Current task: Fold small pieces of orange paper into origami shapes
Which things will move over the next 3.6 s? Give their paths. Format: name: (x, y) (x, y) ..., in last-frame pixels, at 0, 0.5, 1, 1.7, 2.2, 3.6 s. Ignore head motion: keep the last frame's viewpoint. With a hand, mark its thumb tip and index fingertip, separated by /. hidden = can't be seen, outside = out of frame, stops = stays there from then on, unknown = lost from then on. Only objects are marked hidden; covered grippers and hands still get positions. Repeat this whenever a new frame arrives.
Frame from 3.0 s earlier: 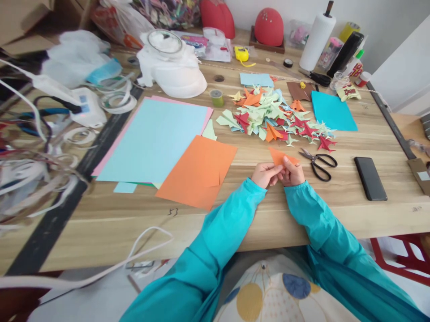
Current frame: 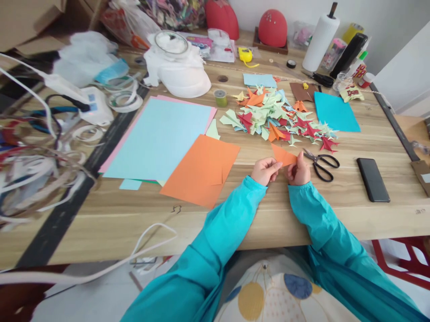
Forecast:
small orange paper piece: (284, 157) (281, 149) (273, 147) (280, 155) (281, 159) (287, 165)
left hand: (285, 161)/(278, 170) (279, 156)/(274, 150) (278, 156)/(272, 147) (285, 166)/(279, 153) (283, 165)/(278, 153) (283, 169)/(282, 155)
right hand: (302, 151)/(290, 170) (290, 155)/(284, 152) (278, 163)/(276, 154) (280, 161)/(281, 155) (284, 158)/(283, 154) (281, 161)/(285, 153)

